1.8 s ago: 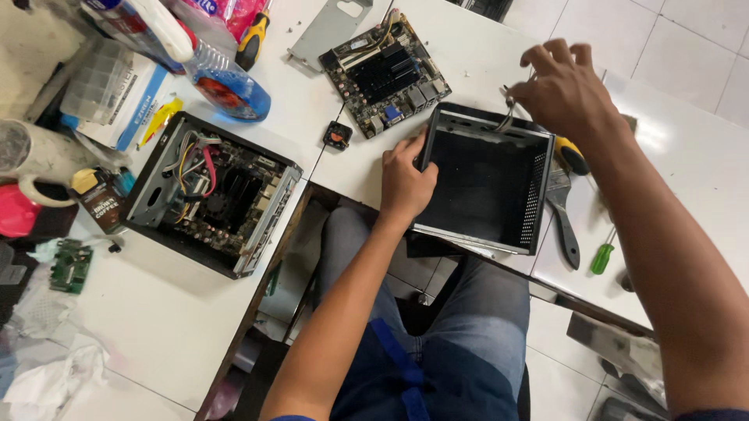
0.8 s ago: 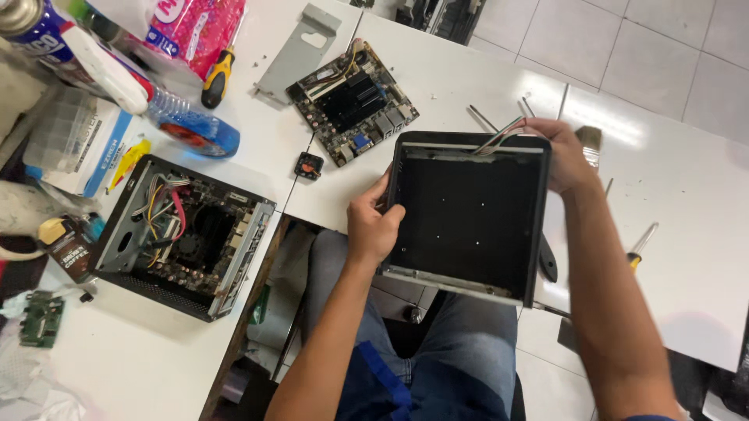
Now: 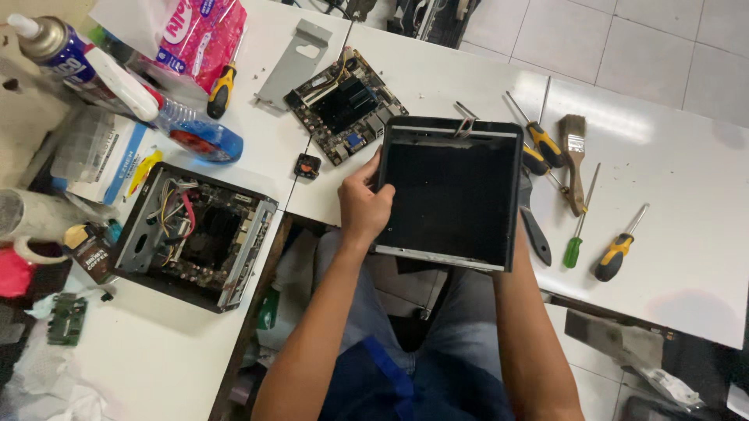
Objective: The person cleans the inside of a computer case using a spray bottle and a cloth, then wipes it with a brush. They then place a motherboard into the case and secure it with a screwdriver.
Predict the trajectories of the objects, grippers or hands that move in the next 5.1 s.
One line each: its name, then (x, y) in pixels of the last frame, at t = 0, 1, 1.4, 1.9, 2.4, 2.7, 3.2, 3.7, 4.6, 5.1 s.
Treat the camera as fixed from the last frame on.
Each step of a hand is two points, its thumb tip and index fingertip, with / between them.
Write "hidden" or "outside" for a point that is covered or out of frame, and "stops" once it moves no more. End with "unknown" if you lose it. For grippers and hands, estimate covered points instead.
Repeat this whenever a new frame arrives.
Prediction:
motherboard with black heatsink: (345, 106) (345, 106) (345, 106) (345, 106) (345, 99) (358, 79) (412, 85) (451, 225) (442, 219) (439, 220)
left hand: (391, 190)/(384, 148) (384, 194)/(375, 163) (385, 195)/(376, 162) (358, 165)/(343, 134) (356, 145)/(346, 121) (349, 108)/(346, 89) (366, 124)/(369, 95) (413, 279)/(423, 253) (408, 266)/(418, 245) (405, 250)/(416, 232)
right hand: (525, 146)/(506, 142) (479, 153)/(489, 181) (497, 168)/(498, 161) (495, 192)/(495, 185) (490, 201)/(491, 192) (493, 202)/(492, 191) (515, 200)/(510, 193) (548, 212)/(513, 187) (493, 216)/(491, 191) (487, 213)/(482, 201)

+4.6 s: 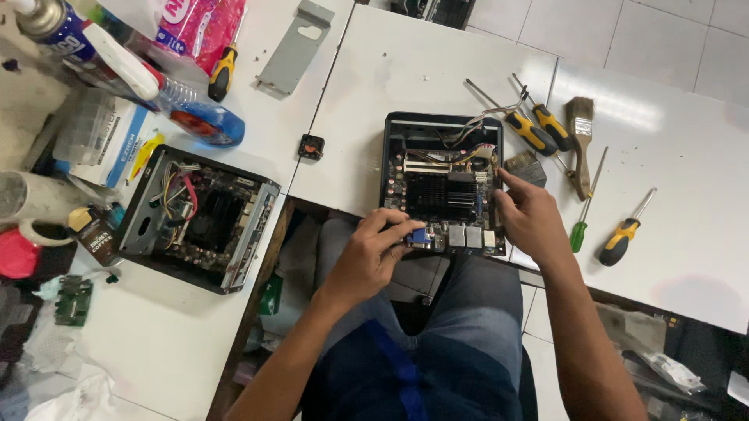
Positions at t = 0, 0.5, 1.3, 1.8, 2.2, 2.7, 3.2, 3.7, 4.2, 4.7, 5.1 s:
motherboard with black heatsink: (445, 199) (441, 201) (435, 189) (439, 179) (438, 181) (436, 186) (436, 187) (432, 183) (436, 183) stops
left hand: (410, 245)/(421, 225) (408, 230)/(418, 212) (392, 223)/(401, 202) (398, 217)/(401, 198) (393, 216)/(399, 201) (393, 214)/(399, 207) (396, 214)/(403, 210) (397, 216)/(405, 214) (410, 210)/(426, 188) (434, 207)/(443, 167) (433, 204)/(444, 170)
right hand: (496, 196)/(495, 172) (491, 193)/(486, 182) (459, 241)/(459, 216) (459, 232)/(460, 210) (455, 233)/(456, 211) (434, 161)/(438, 148) (442, 163)/(455, 172) (480, 124)/(482, 124) (484, 102)/(485, 115) (492, 93)/(477, 114) (484, 144)/(485, 126)

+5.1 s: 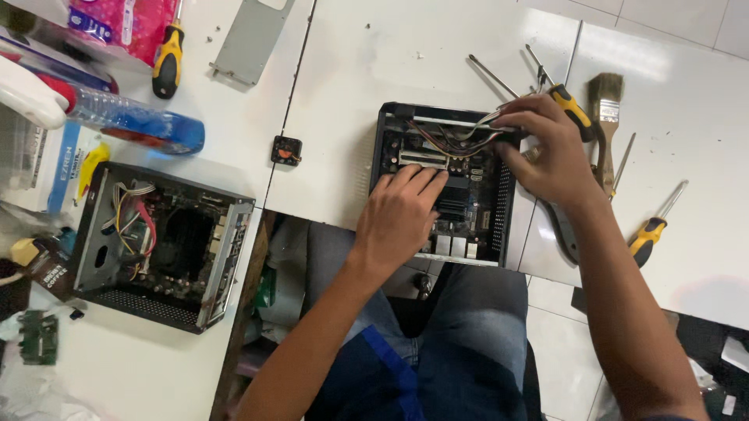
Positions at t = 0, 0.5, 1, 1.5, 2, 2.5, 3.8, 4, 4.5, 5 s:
black computer case: (444, 184) (442, 183) (442, 185) (443, 187) (444, 187) (440, 187) (389, 155) stops
motherboard with black heatsink: (440, 195) (440, 197) (439, 198) (439, 200) (440, 200) (433, 203) (381, 170) (375, 172) (382, 167) (387, 171)
small metal screw: hidden hidden hidden hidden hidden hidden hidden (216, 32) (264, 23) (451, 138)
left hand: (433, 213)/(445, 175) (437, 211)/(450, 175) (445, 218)/(456, 174) (452, 221)/(453, 176) (452, 218)/(452, 178) (453, 287)/(448, 182) (416, 231)/(399, 166) (408, 224)/(397, 180) (433, 240)/(406, 137) (423, 230)/(405, 140)
right hand: (493, 144)/(495, 122) (473, 159)/(480, 116) (480, 148)/(481, 112) (482, 144)/(483, 116) (489, 137)/(481, 116) (485, 136)/(480, 118) (229, 32)/(221, 20) (212, 37)/(212, 34) (266, 23)/(267, 24) (453, 138)/(455, 137)

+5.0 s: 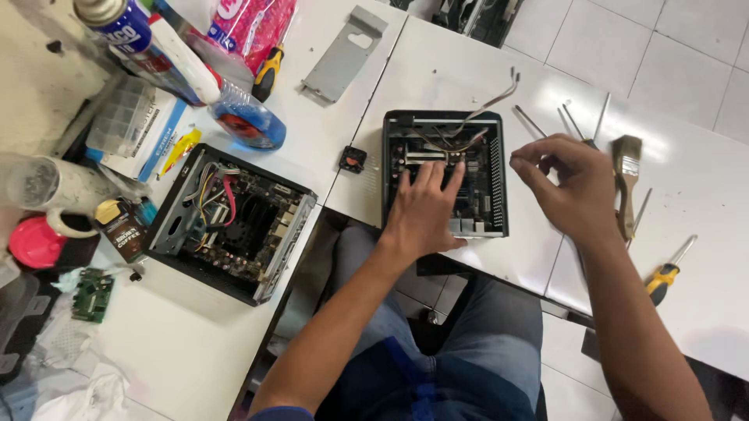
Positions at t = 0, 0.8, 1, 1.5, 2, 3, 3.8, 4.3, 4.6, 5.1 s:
long yellow and black screwdriver: (532, 125) (532, 125) (532, 125) (532, 125) (563, 156) (564, 216) (542, 252) (521, 262) (544, 229) (508, 155)
small metal screw: (511, 158) (489, 225) (484, 228) (470, 207) (477, 180) (463, 182) (451, 223) (450, 231) (474, 195) (420, 143)
left hand: (463, 244)/(461, 162) (496, 230)/(499, 219) (490, 228)/(491, 222) (470, 210)/(471, 202) (472, 180)/(478, 169) (461, 186)/(464, 174) (444, 228)/(449, 223) (451, 226)/(465, 210) (465, 233)/(456, 165) (448, 255)/(453, 171)
right hand: (513, 158)/(515, 157) (491, 224)/(487, 224) (484, 226)/(479, 229) (562, 193)/(560, 183) (569, 182)/(583, 161) (597, 229)/(599, 210) (563, 262)/(569, 248) (549, 266)/(545, 256) (572, 238)/(571, 230) (527, 148)/(540, 146)

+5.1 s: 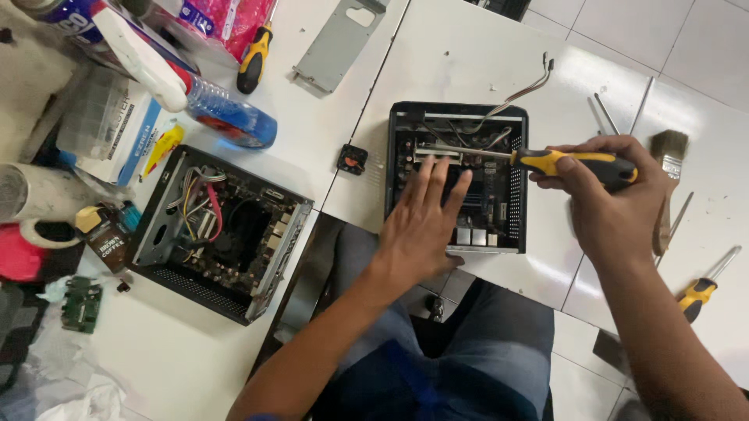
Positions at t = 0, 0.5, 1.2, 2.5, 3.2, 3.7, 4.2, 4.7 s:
long yellow and black screwdriver: (536, 160) (503, 137) (473, 117) (439, 105) (429, 90) (416, 97) (414, 98) (423, 100)
small metal screw: (431, 145) (416, 133) (406, 127) hidden hidden hidden hidden hidden
left hand: (459, 263)/(468, 174) (454, 258)/(470, 171) (455, 254)/(471, 174) (452, 242)/(468, 173) (457, 256)/(473, 173) (454, 252)/(472, 172) stops
right hand: (561, 157)/(578, 154) (512, 134)/(537, 126) (469, 117)/(489, 102) (429, 114)/(445, 93) (421, 67)/(442, 52) (414, 94)/(422, 66) (397, 64)/(440, 71) (408, 112)/(419, 82)

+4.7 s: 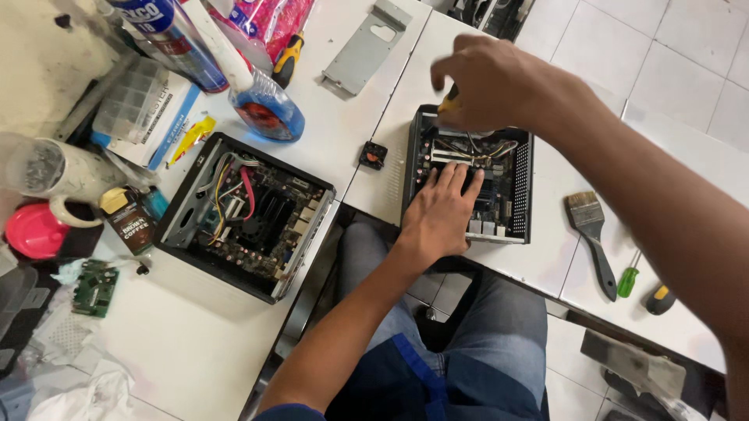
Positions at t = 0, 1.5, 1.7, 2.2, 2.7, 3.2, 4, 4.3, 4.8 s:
long yellow and black screwdriver: (447, 103) (430, 116) (444, 116) (479, 116) (443, 120) (471, 126) (452, 119) (445, 116) (473, 114)
right hand: (435, 112)/(443, 88) (436, 107)/(441, 104) (444, 105)/(468, 111) (502, 122)/(489, 104) (453, 116)/(476, 121) (477, 130)/(474, 109) (424, 98)/(436, 111) (460, 113)/(456, 112) (460, 116)/(489, 122)

